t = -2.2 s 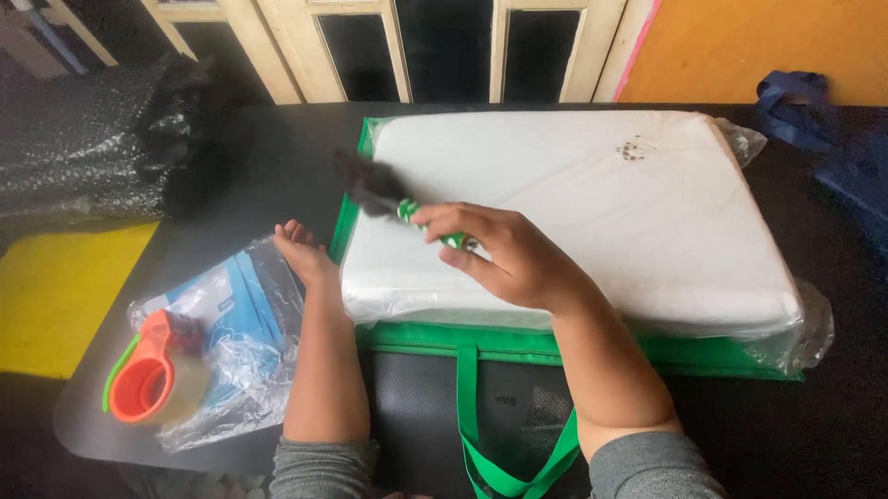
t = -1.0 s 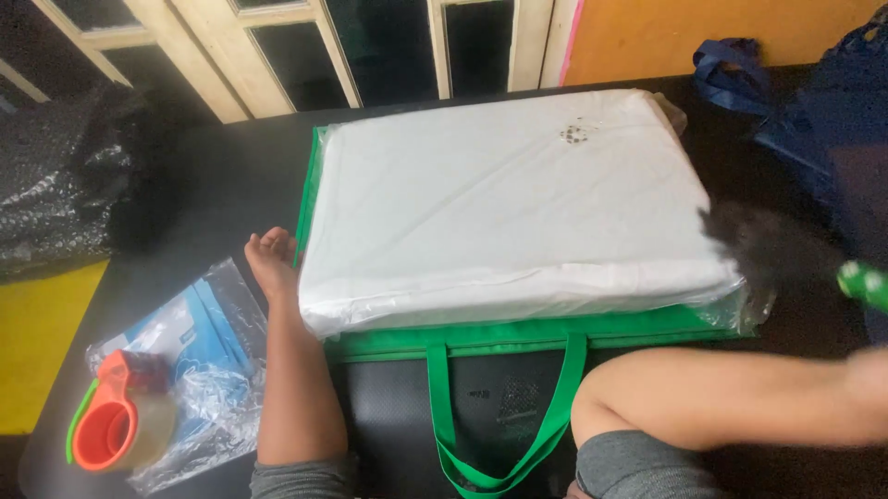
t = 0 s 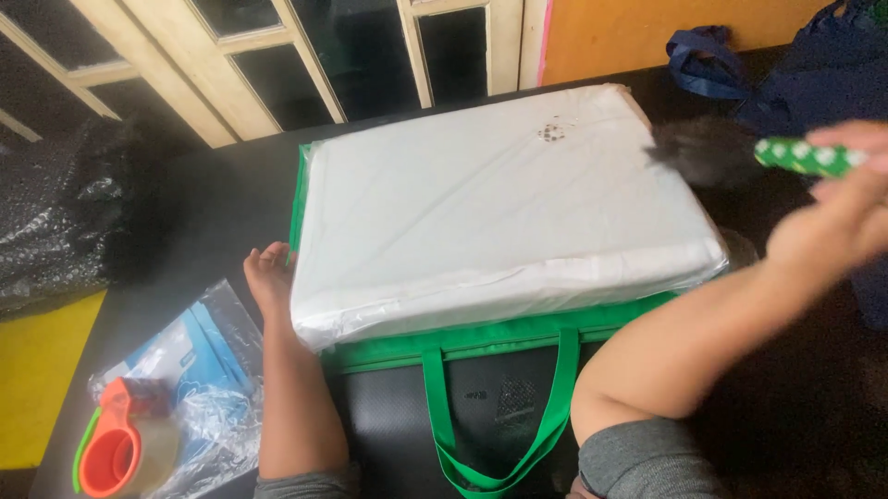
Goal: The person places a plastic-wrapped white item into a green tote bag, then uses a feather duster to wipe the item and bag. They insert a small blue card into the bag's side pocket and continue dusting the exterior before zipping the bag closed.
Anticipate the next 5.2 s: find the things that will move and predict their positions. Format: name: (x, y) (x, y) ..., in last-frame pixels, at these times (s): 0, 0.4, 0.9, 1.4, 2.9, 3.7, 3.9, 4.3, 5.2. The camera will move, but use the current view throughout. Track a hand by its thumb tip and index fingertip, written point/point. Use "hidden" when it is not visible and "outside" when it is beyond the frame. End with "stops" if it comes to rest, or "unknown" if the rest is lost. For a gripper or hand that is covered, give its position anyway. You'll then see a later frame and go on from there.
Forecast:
black feather duster with green handle: (742, 152) (799, 264) (640, 175) (727, 276) (794, 247) (803, 263) stops
plastic-wrapped white pillow: (493, 215) (493, 215) (493, 215) (493, 215) (493, 215) (500, 243) (495, 216) (498, 216) (450, 256)
green tote bag with clear panel: (493, 334) (493, 334) (493, 334) (493, 334) (493, 334) (493, 334) (493, 334) (493, 334) (497, 368)
left hand: (257, 250)/(280, 249) (256, 257)/(280, 253) (266, 256)/(291, 253) (273, 258)/(294, 251) (268, 266)/(276, 263) (218, 328)/(184, 296) (286, 299)/(292, 299) (335, 312)/(327, 325) (438, 450)/(413, 476)
right hand: (887, 158)/(824, 145) (885, 190)/(837, 174) (670, 322)/(654, 298) (732, 418)/(752, 406) (794, 352)/(809, 338) (858, 250)/outside (712, 266)/(781, 217) (668, 335)/(707, 296) (619, 222)/(616, 222)

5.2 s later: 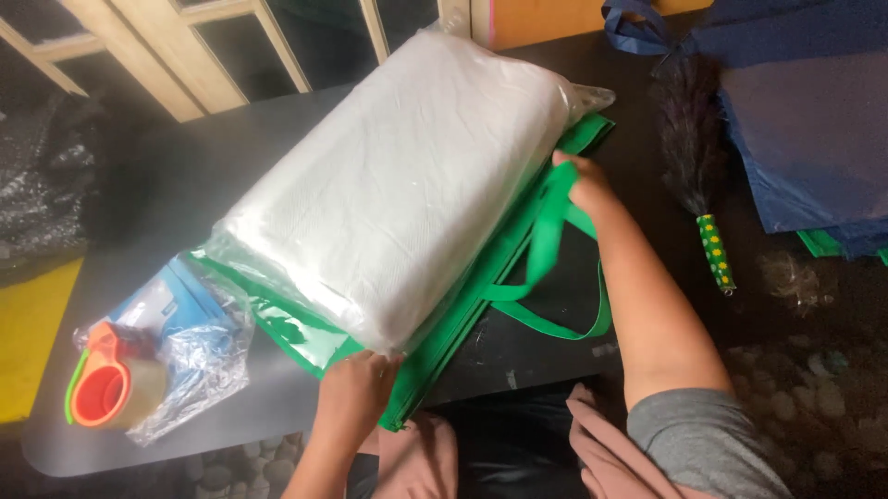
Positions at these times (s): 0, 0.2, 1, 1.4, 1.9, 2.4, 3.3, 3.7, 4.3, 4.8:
plastic-wrapped white pillow: (402, 191) (403, 194) (557, 208) (742, 300) (741, 294) (746, 341) (604, 252) (600, 258) (594, 235) (587, 216)
green tote bag with clear panel: (451, 291) (447, 301) (355, 236) (430, 235) (419, 229) (425, 219) (408, 189) (417, 187) (436, 187) (427, 186)
left hand: (398, 361)/(377, 384) (399, 369)/(378, 376) (392, 373)/(387, 358) (484, 331)/(488, 300) (520, 305)/(516, 292) (350, 196)/(396, 213) (422, 356)/(414, 344) (429, 340)/(420, 344) (450, 354)/(447, 352) (448, 363)/(431, 364)
right hand: (553, 156)/(554, 160) (536, 158)/(560, 174) (664, 152)/(665, 169) outside (673, 283)/(709, 305) (698, 431)/(758, 432) (532, 135)/(553, 141) (517, 175)/(532, 166) (449, 311)/(453, 326) (613, 397)/(626, 396)

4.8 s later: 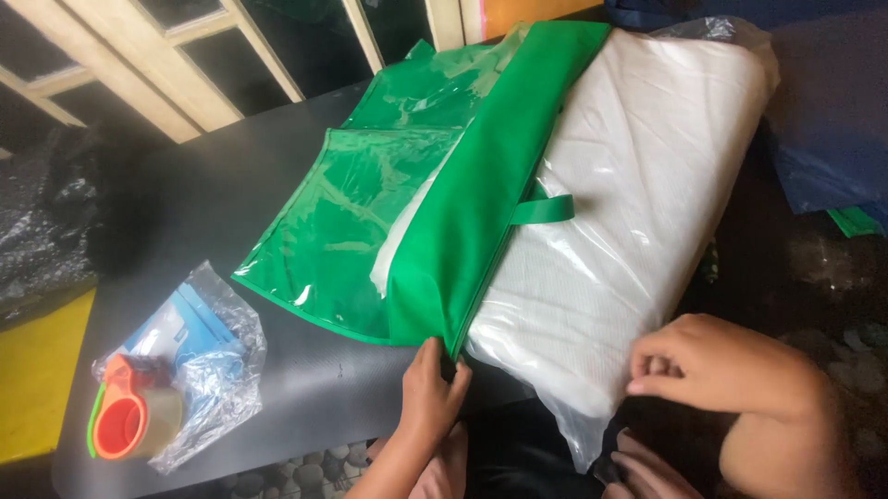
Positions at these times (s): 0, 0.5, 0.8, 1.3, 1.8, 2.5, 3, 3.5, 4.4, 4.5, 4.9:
plastic-wrapped white pillow: (590, 208) (532, 191) (485, 167) (422, 262) (420, 257) (400, 167) stops
green tote bag with clear panel: (423, 187) (406, 187) (400, 187) (393, 234) (396, 233) (415, 192) (425, 192) stops
clear plastic pouch of blue cards: (191, 360) (191, 360) (191, 360) (191, 360) (191, 360) (191, 360) (191, 360) (191, 360) (152, 345) (156, 341) (158, 337)
left hand: (459, 364)/(441, 366) (438, 354)/(426, 355) (456, 353)/(441, 356) (215, 411)/(187, 419) (547, 370)/(579, 360) (515, 214)/(517, 185) (324, 380)/(306, 371) (259, 379)/(241, 368) (209, 399)/(209, 390) (187, 393)/(182, 383) (209, 363)/(155, 349)
right hand: (629, 393)/(642, 391) (470, 297)/(474, 294) (429, 301)/(430, 289) (707, 245)/(715, 233) (612, 217)/(623, 221) (641, 211)/(637, 205) (642, 208)/(640, 191) (501, 224)/(440, 212) (533, 258)/(493, 235) (528, 260)/(493, 237) (528, 257)/(508, 253)

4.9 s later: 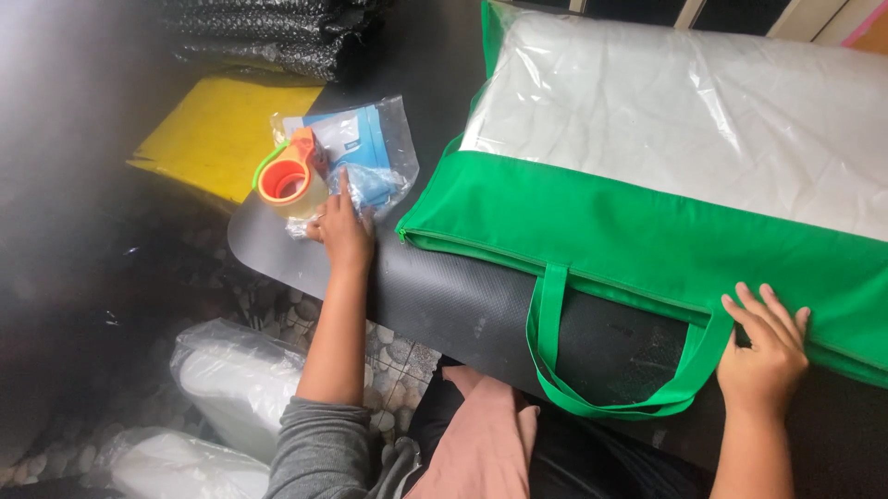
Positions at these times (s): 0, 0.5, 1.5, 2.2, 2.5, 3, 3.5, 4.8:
blue product card: hidden hidden (370, 170) (377, 177) (376, 189) (374, 201) (371, 214) (649, 426)
left hand: (368, 210)/(340, 171) (369, 211)/(345, 167) (346, 227)/(342, 222) (341, 223)/(344, 218) (335, 233)/(341, 228) (360, 248)/(347, 241) (338, 263)/(333, 251) (534, 485)/(552, 447)
right hand: (737, 321)/(723, 303) (732, 310)/(723, 317) (739, 316)/(731, 321) (738, 316)/(730, 323) (737, 318)/(731, 325) (738, 320)/(729, 321) (736, 319)/(729, 322) (708, 431)/(652, 375)

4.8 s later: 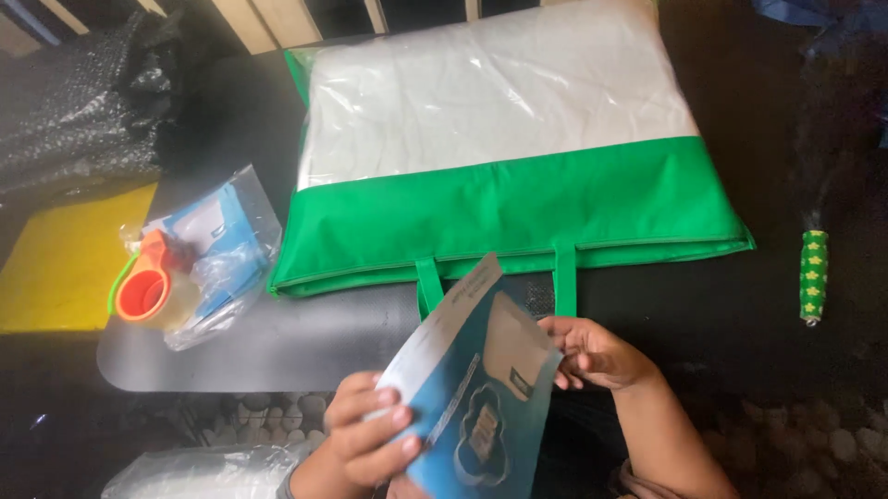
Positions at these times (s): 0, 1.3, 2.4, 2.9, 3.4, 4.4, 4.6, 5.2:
green tote bag with clear panel: (499, 159) (499, 159) (499, 159) (499, 159) (500, 140) (516, 149) (514, 149) (504, 162)
blue product card: (475, 388) (542, 337) (469, 123) (468, 105) stops
left hand: (413, 484)/(414, 443) (499, 430)/(488, 417) (370, 325)/(358, 301) (276, 283)/(268, 271) (317, 289)/(311, 281) (300, 284)/(295, 279) (290, 284)/(280, 284) (265, 299)/(244, 304)
right hand: (582, 359)/(536, 329) (573, 305)/(570, 299) (470, 222)/(466, 217) (475, 266)/(464, 261) (317, 315)/(317, 292) (310, 299)/(331, 302) (327, 298)/(345, 305) (500, 301)/(507, 308)

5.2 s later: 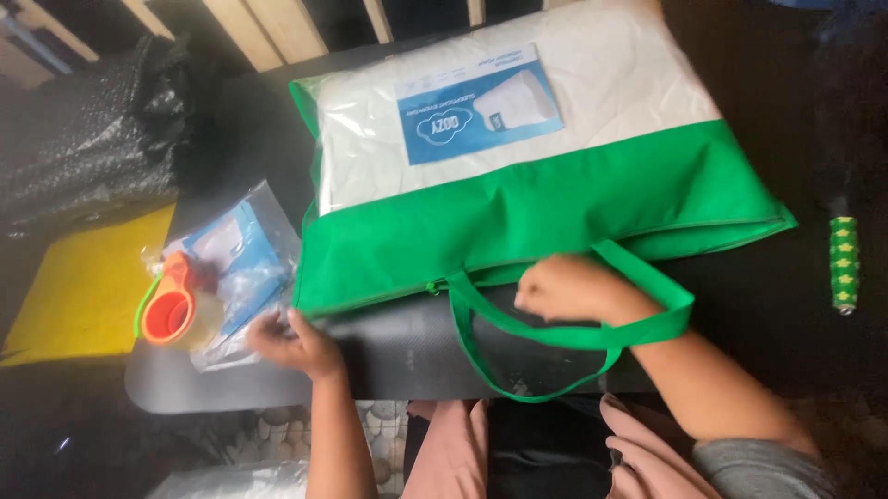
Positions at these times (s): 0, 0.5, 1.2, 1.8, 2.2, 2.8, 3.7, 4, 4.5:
black feather duster with green handle: (842, 173) (842, 173) (842, 173) (842, 173) (842, 173) (842, 173) (871, 160) (796, 90) (498, 67)
green tote bag with clear panel: (520, 164) (526, 159) (525, 164) (528, 166) (529, 165) (536, 176) (528, 189) stops
left hand: (288, 313)/(267, 319) (421, 282)/(412, 273) (415, 282)/(410, 279) (414, 283)/(413, 277) (414, 280)/(414, 280) (409, 292)/(405, 287) (423, 298)/(413, 292) (482, 257)/(473, 215) (490, 263)/(476, 219)
right hand: (523, 302)/(530, 309) (425, 298)/(445, 284) (420, 283)/(442, 275) (426, 274)/(422, 262) (420, 273)/(434, 271) (598, 280)/(610, 290) (861, 280)/(887, 263) (817, 186)/(837, 157) (568, 105)/(556, 81)

